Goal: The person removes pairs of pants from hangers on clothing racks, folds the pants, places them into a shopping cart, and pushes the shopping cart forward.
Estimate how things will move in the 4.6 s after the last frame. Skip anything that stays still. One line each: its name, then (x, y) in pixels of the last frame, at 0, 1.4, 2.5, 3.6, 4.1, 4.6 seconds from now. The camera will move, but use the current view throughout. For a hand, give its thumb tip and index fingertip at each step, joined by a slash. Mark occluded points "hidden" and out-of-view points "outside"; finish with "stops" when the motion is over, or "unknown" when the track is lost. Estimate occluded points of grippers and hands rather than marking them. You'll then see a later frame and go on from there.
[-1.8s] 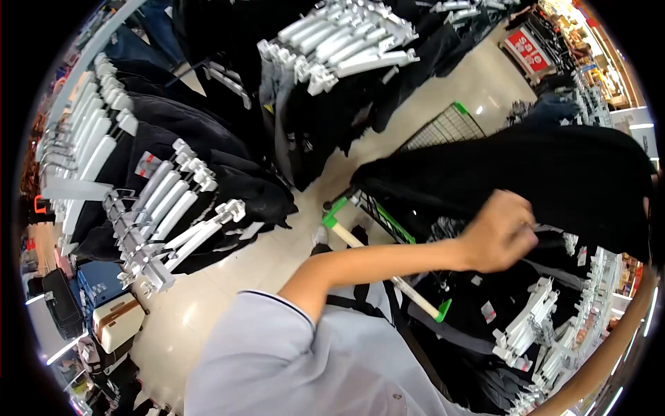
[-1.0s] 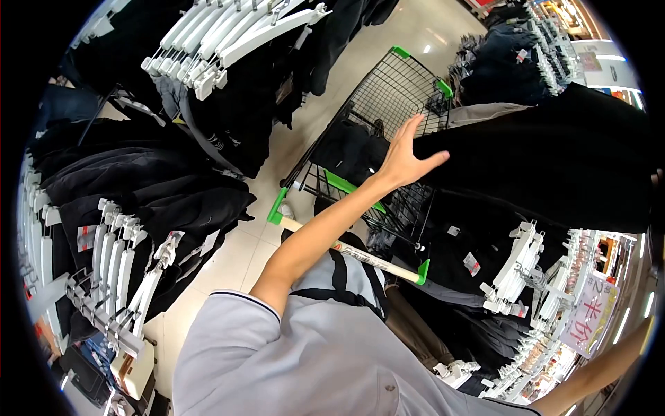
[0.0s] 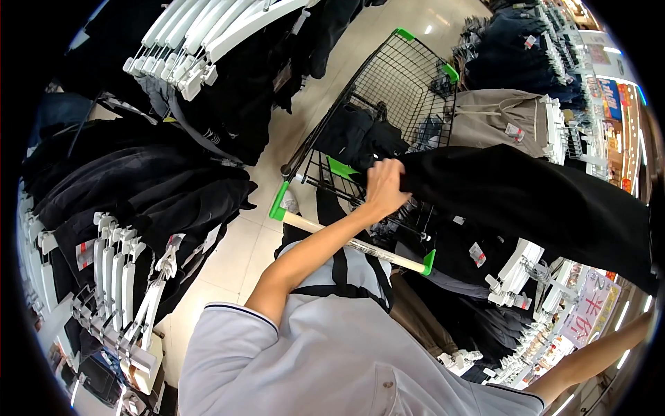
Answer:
plain black pants: (530, 203) (468, 258) (386, 119) (349, 137) (350, 149) (352, 141)
left hand: (406, 189)/(401, 171) (479, 130)/(480, 122) (342, 139)/(340, 137) (300, 168)/(289, 169) (299, 169)/(288, 172) (297, 171)/(276, 166)

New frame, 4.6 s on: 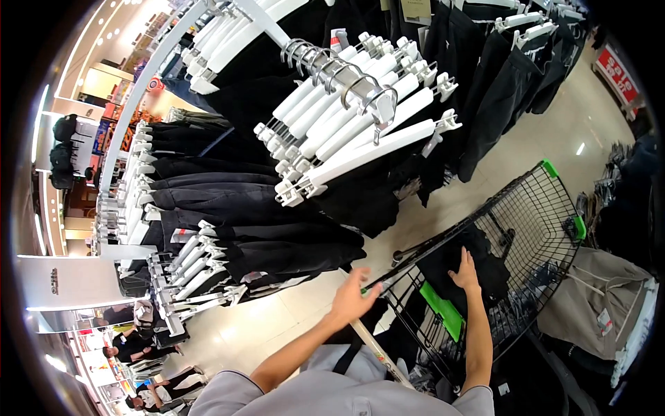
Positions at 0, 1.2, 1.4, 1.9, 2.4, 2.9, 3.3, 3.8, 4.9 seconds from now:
black pants with white stripes: (359, 198) (359, 198) (359, 198) (380, 192) (377, 195) (387, 194) (387, 199) (384, 185) (373, 212)
white clip hanger: (369, 154) (358, 169) (356, 183) (364, 156) stops
left hand: (378, 286)/(366, 271) (334, 214)/(322, 205) (321, 206)/(313, 198) (322, 204)/(315, 194) (316, 204)/(311, 193) (322, 203)/(319, 192) (325, 207)/(323, 195) (321, 207)/(321, 200) (314, 247)/(306, 240)
right hand: (451, 271)/(464, 249) (313, 174)/(334, 192) (329, 178)/(340, 198) (306, 201)/(299, 171) (307, 207)/(301, 181) (305, 205)/(292, 177) (310, 205)/(303, 180) (441, 152)/(470, 153) (459, 207)/(469, 172)

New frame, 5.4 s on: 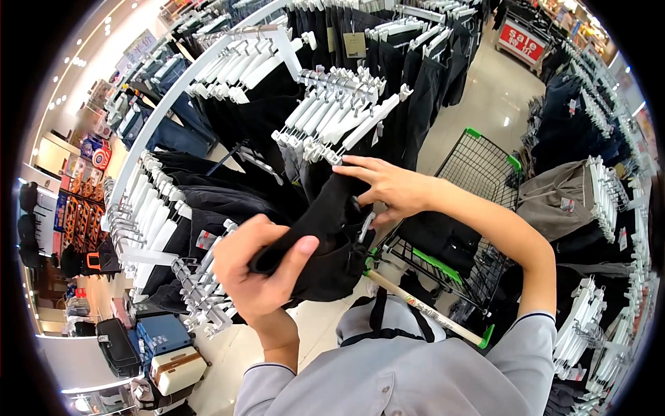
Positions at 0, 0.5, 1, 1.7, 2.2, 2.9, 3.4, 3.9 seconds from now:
black pants with white stripes: (327, 239) (384, 211) (578, 284) (545, 191) (510, 189) (594, 147) (547, 226) (478, 296)
left hand: (315, 236)/(284, 238) (317, 219)/(250, 177) unknown
right hand: (379, 219)/(365, 203) (534, 184)/(567, 149) unknown

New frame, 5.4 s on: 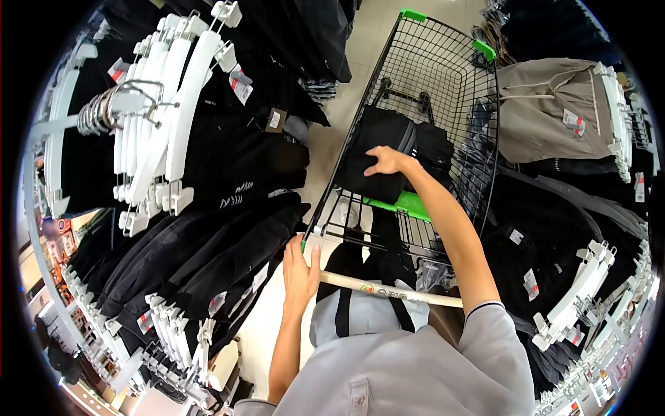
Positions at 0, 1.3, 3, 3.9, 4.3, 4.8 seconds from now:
black pants with white stripes: (377, 154) (380, 176) (484, 334) (514, 256) (460, 255) (388, 257)
left hand: (315, 246)/(301, 234) (345, 139)/(346, 132) (388, 149)/(395, 155) (518, 278)/(546, 249) (407, 233)/(399, 196) (363, 166)/(392, 174)
right hand: (366, 175)/(368, 154) (393, 251)/(392, 237) unknown

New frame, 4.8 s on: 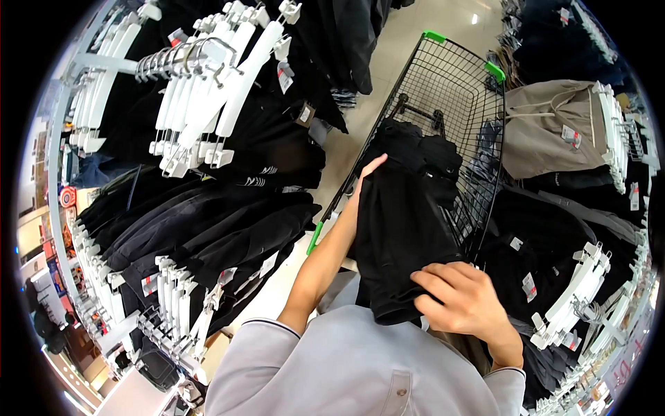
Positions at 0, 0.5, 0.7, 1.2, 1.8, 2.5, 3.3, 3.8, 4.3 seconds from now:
black pants with white stripes: (400, 239) (410, 193) (409, 194) (388, 160) (393, 156) stops
left hand: (383, 159)/(407, 169) (396, 187)/(410, 179) (403, 176)/(409, 175) (416, 171)/(410, 138) (412, 165)/(408, 135) (410, 163)/(406, 134) (409, 170)/(405, 137) (421, 165)/(408, 132) (391, 226)/(385, 222)
right hand: (429, 302)/(431, 296) (434, 187)/(442, 170) (426, 171)/(424, 154) (394, 147)/(392, 136) (443, 159)/(449, 139) (435, 165)/(432, 129) (444, 167)/(431, 147) (433, 177)/(436, 155) (440, 265)/(445, 261)

